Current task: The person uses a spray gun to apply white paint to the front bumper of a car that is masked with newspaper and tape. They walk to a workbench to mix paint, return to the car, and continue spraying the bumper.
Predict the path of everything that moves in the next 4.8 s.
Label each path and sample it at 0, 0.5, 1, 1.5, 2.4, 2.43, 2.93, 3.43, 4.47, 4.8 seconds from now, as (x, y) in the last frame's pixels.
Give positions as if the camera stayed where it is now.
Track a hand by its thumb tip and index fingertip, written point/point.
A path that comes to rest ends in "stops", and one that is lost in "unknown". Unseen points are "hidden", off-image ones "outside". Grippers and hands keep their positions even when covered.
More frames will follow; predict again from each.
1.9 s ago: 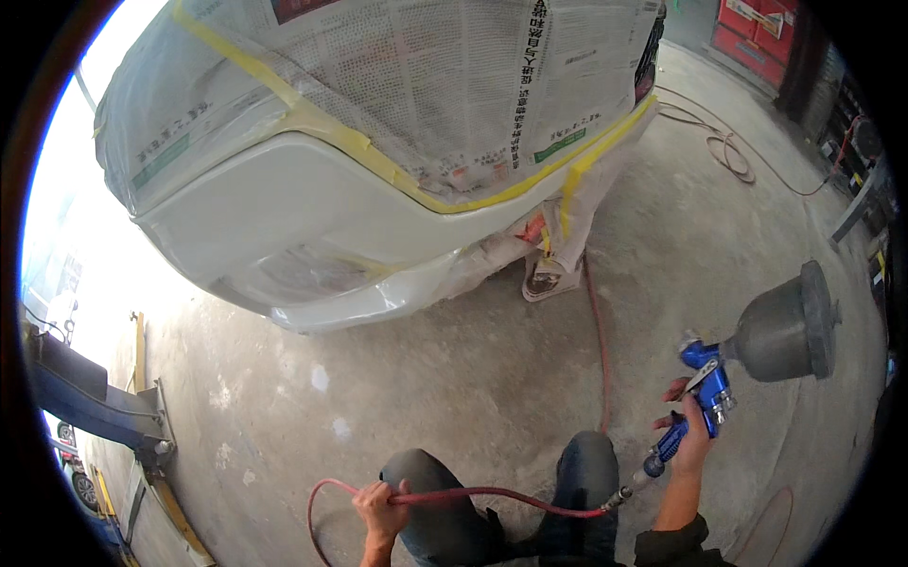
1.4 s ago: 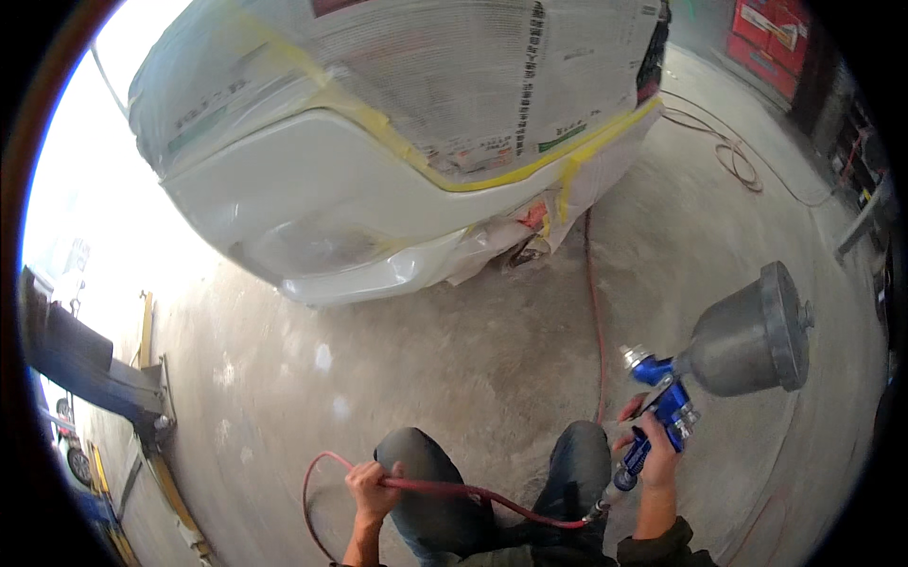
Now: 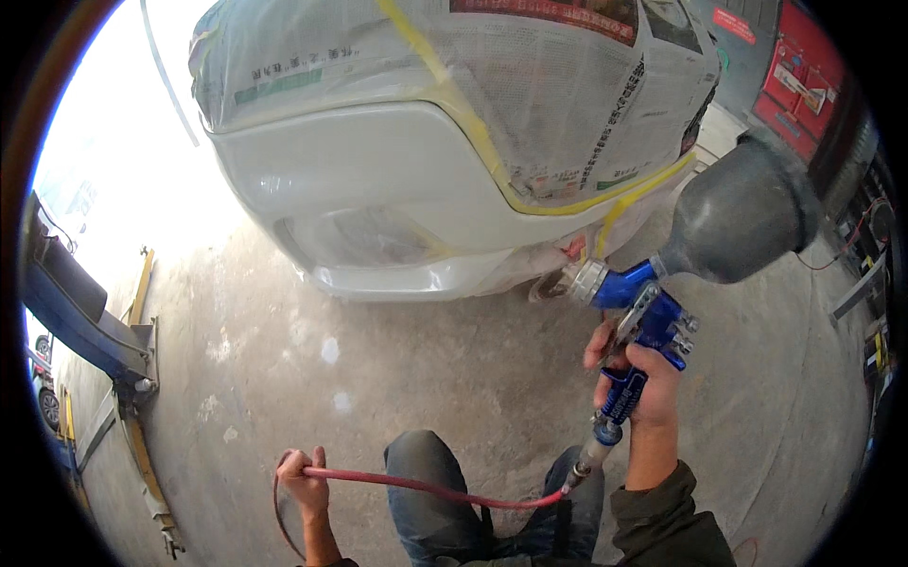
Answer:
blue spray gun with gray cup: (650, 291) (684, 415) (639, 474) (642, 485) (593, 479) (584, 481) (662, 451) (619, 453) hidden hidden
red air hose: (426, 488) (458, 471) (443, 493) (353, 448) (353, 448) (353, 448) (353, 448) (353, 448) (353, 448) (378, 543)
round gray paint cup lid: (783, 181) (805, 401) (780, 453) (756, 489) (697, 470) (685, 475) (744, 458) (719, 444) hidden hidden
left hand: (323, 450)/(309, 474) (394, 451)/(378, 461) (410, 460)/(400, 461) (421, 474)/(422, 471) (448, 478)/(446, 474) (449, 477)/(446, 474) (451, 475)/(447, 474) (471, 507)/(464, 502) unknown
right hand: (629, 343)/(611, 323) (652, 437)/(647, 423) (613, 489)/(604, 477) (619, 499)/(610, 487) (569, 489)/(564, 477) (565, 491)/(559, 478) (635, 462)/(628, 448) (598, 462)/(598, 445) unknown

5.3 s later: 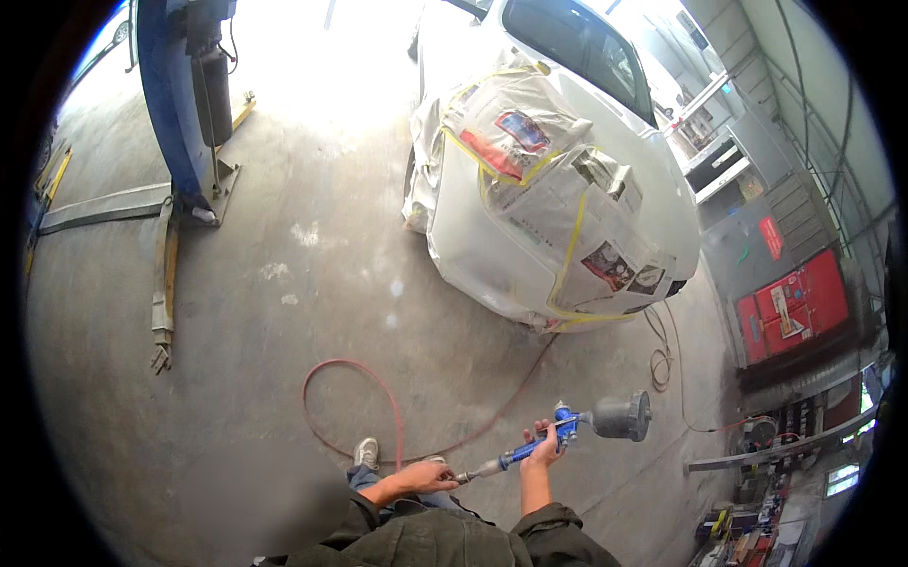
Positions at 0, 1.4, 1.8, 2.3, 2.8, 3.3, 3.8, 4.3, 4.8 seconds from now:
blue spray gun with gray cup: (572, 420) (639, 464) (736, 502) (774, 485) (777, 467) (760, 471) (743, 473) (749, 447) (757, 406)
red air hose: (392, 397) (413, 405) (515, 437) (589, 443) (620, 441) (627, 450) (637, 338) (693, 420) (717, 386)
round gray paint cup lid: (640, 415) (682, 478) (759, 530) (791, 497) (784, 486) (780, 478) (748, 471) (753, 445) (767, 402)
left hand: (456, 486)/(450, 479) (530, 507)/(524, 500) (656, 510)/(657, 501) (716, 486)/(715, 484) (728, 467)/(726, 468) (714, 447)/(710, 448) (686, 439)/(678, 435) (749, 396)/(747, 398) (755, 362)/(753, 362)
right hand: (552, 425)/(555, 422) (631, 469)/(626, 466) (729, 507)/(720, 511) (766, 489)/(764, 489) (771, 470)/(768, 474) (755, 472)/(754, 476) (741, 471)/(740, 473) (747, 445)/(746, 447) (756, 409)/(755, 409)

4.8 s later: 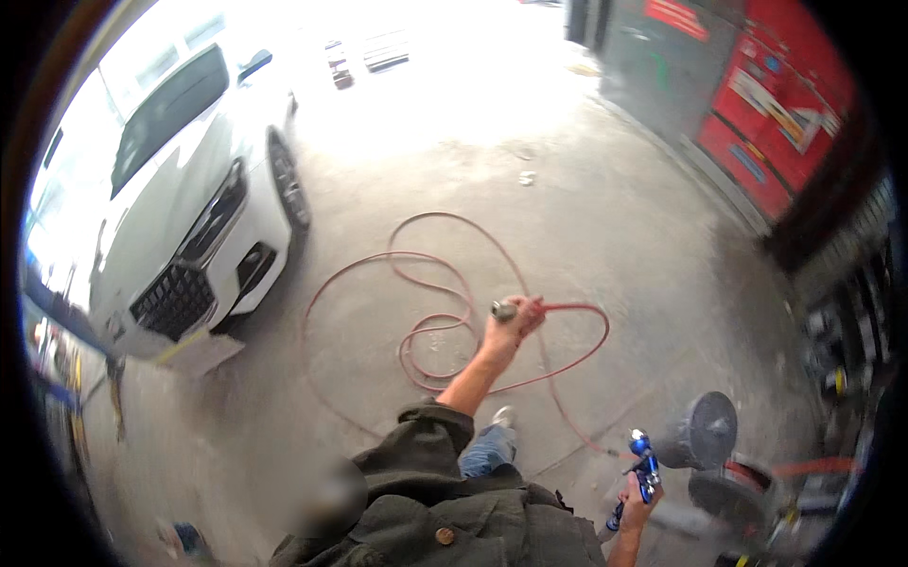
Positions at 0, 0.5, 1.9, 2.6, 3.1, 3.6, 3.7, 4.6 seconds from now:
blue spray gun with gray cup: (650, 459) (676, 402) (684, 412) (800, 477) (818, 496) (840, 473) (844, 467) (852, 439)
red air hose: (582, 360) (555, 299) hidden hidden hidden hidden hidden hidden
round gray paint cup lid: (714, 430) (734, 365) (687, 374) (807, 461) (823, 485) (843, 461) (847, 454) (858, 414)
left hand: (527, 302)/(530, 303) (501, 213)/(505, 219) (717, 327)/(731, 317) (820, 463)/(830, 467) (837, 479)/(841, 479) unknown
right hand: (631, 474)/(636, 472) (658, 417)/(661, 424) (680, 423)/(690, 415) (771, 484)/(781, 483) (794, 508)/(803, 508) (822, 485)/(829, 480) (827, 481)/(834, 474) (851, 447)/(853, 443)

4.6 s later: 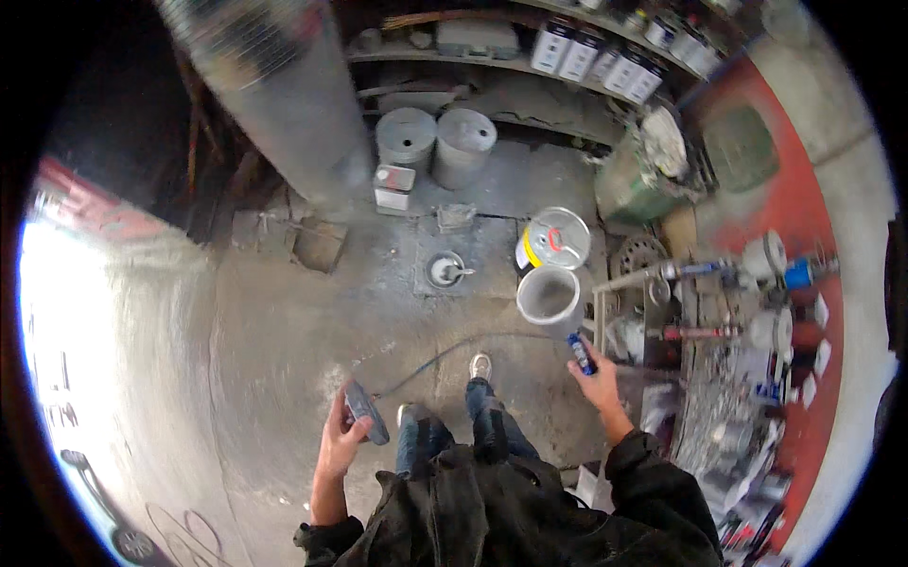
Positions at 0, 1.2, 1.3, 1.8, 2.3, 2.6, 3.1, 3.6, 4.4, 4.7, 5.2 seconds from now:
blue spray gun with gray cup: (567, 329) (555, 243) (542, 293) (570, 404) (655, 443) (694, 461) (651, 547) (677, 508) (724, 470) (725, 463) (740, 396)
round gray paint cup lid: (366, 412) (368, 443) (382, 428) (511, 422) (732, 463) (747, 455) (709, 431) (733, 437) (778, 449) (789, 452) (774, 389)
left hand: (368, 417)/(350, 381) (402, 439)/(372, 406) (413, 419)/(385, 382) (505, 404)/(482, 352) (596, 451)/(648, 405) (670, 444)/(699, 395) (695, 393)/(686, 405) (703, 407)/(701, 397) (725, 444)/(739, 413) (718, 427)/(737, 442) (723, 403)/(754, 386)
right hand: (570, 365)/(582, 337) (575, 278)/(569, 249) (568, 325)/(562, 293) (579, 433)/(577, 396) (590, 452)/(614, 420) (616, 464)/(653, 444) (621, 541)/(624, 542) (638, 521)/(653, 514) (650, 480)/(675, 470) (652, 466)/(669, 453) (704, 389)/(708, 393)

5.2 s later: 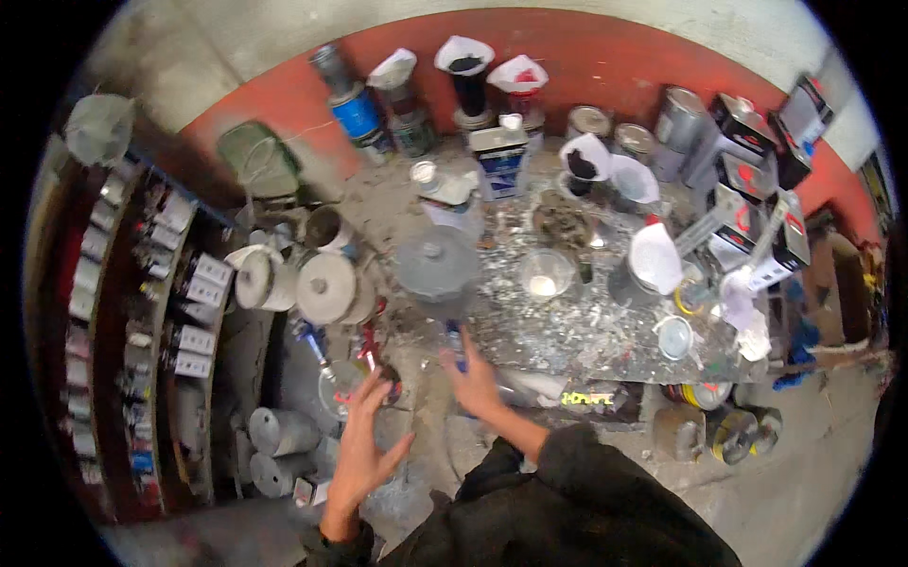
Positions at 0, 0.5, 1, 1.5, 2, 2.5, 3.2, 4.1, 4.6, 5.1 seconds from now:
white paper cone strainer: (654, 258) (654, 258) (649, 256) (666, 255) (711, 301) (722, 320) (549, 376) (253, 356) hidden hidden
gray slotted mixing stick: (705, 227) (705, 227) (705, 227) (705, 227) (689, 226) (671, 223) (467, 437) (388, 524) (389, 506) (391, 504)
small gray cleaning brush: (382, 467) (382, 467) (382, 467) (382, 467) (382, 467) (382, 467) (382, 467) (382, 467) (382, 465) (389, 487)
left hand: (405, 438)/(383, 387) (457, 449)/(439, 401) (578, 393)/(581, 374) (610, 366)/(610, 350) (665, 239)/(654, 216) (652, 209)/(633, 210) (447, 485)/(455, 475) (397, 544)/(399, 541) (398, 514)/(395, 512) (397, 509)/(394, 508)
right hand: (445, 359)/(465, 329) (420, 354)/(446, 322) (654, 305)/(656, 301) (677, 292)/(678, 290) (727, 337)/(721, 337) (737, 357)/(733, 357) (580, 417)/(569, 420) (316, 416)/(315, 415) (386, 457)/(382, 456) (389, 480)/(389, 476)

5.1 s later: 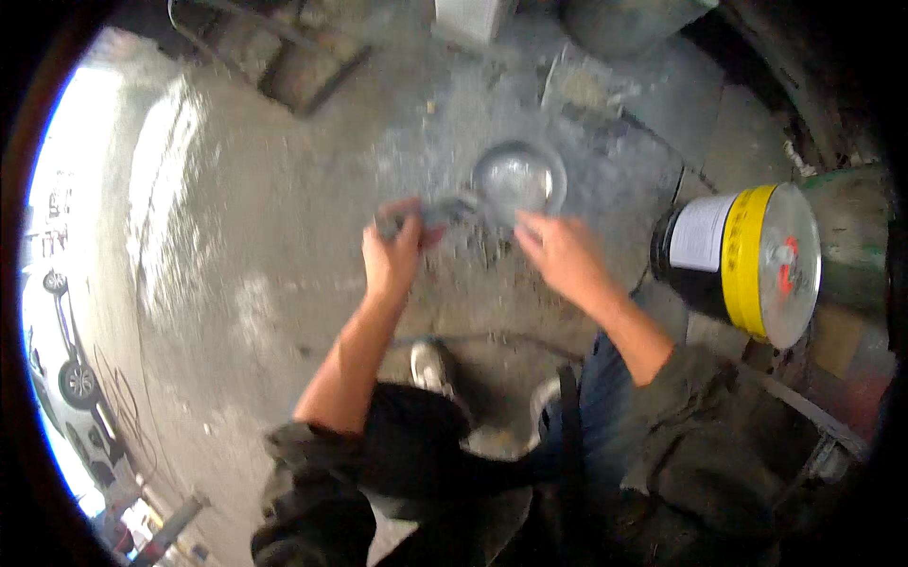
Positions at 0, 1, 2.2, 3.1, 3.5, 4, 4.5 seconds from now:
gray slotted mixing stick: (443, 211) (445, 221) (453, 199) (453, 212) (452, 212) (464, 209) (475, 204)
small gray cleaning brush: (499, 215) (506, 228) (488, 203) (531, 192) (523, 191) (543, 184) (483, 214)
left hand: (417, 216)/(420, 202) (413, 223)/(421, 214) (404, 217)/(407, 213) (410, 248)/(405, 223) (411, 246)/(406, 226) (401, 248)/(415, 221) (396, 247)/(422, 220)
right hand: (527, 229)/(533, 226) (528, 242)/(533, 224) (502, 242)/(507, 225) (538, 209)/(545, 208) (530, 210)/(535, 207) (554, 201)/(561, 203) (506, 249)/(517, 247)

